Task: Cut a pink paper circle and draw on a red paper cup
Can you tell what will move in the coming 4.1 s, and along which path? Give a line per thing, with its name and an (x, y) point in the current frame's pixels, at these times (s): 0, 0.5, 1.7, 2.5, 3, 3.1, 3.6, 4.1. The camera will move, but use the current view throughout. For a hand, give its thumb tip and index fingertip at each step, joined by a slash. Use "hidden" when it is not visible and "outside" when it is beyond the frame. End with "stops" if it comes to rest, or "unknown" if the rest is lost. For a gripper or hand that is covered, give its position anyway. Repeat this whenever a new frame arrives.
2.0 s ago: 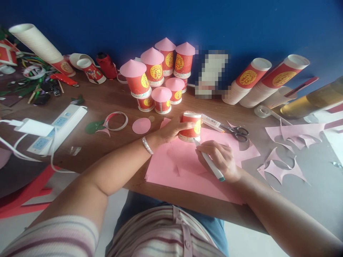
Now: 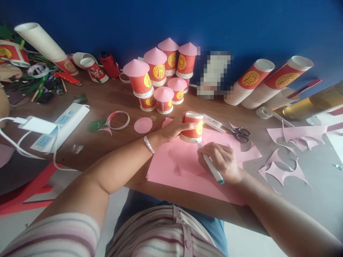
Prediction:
left hand: (203, 124)/(199, 125) (203, 125)/(199, 126) (205, 126)/(199, 126) (201, 127)/(203, 120) (202, 127)/(200, 124) (202, 127)/(201, 124) (203, 127)/(202, 124) (203, 127)/(206, 123)

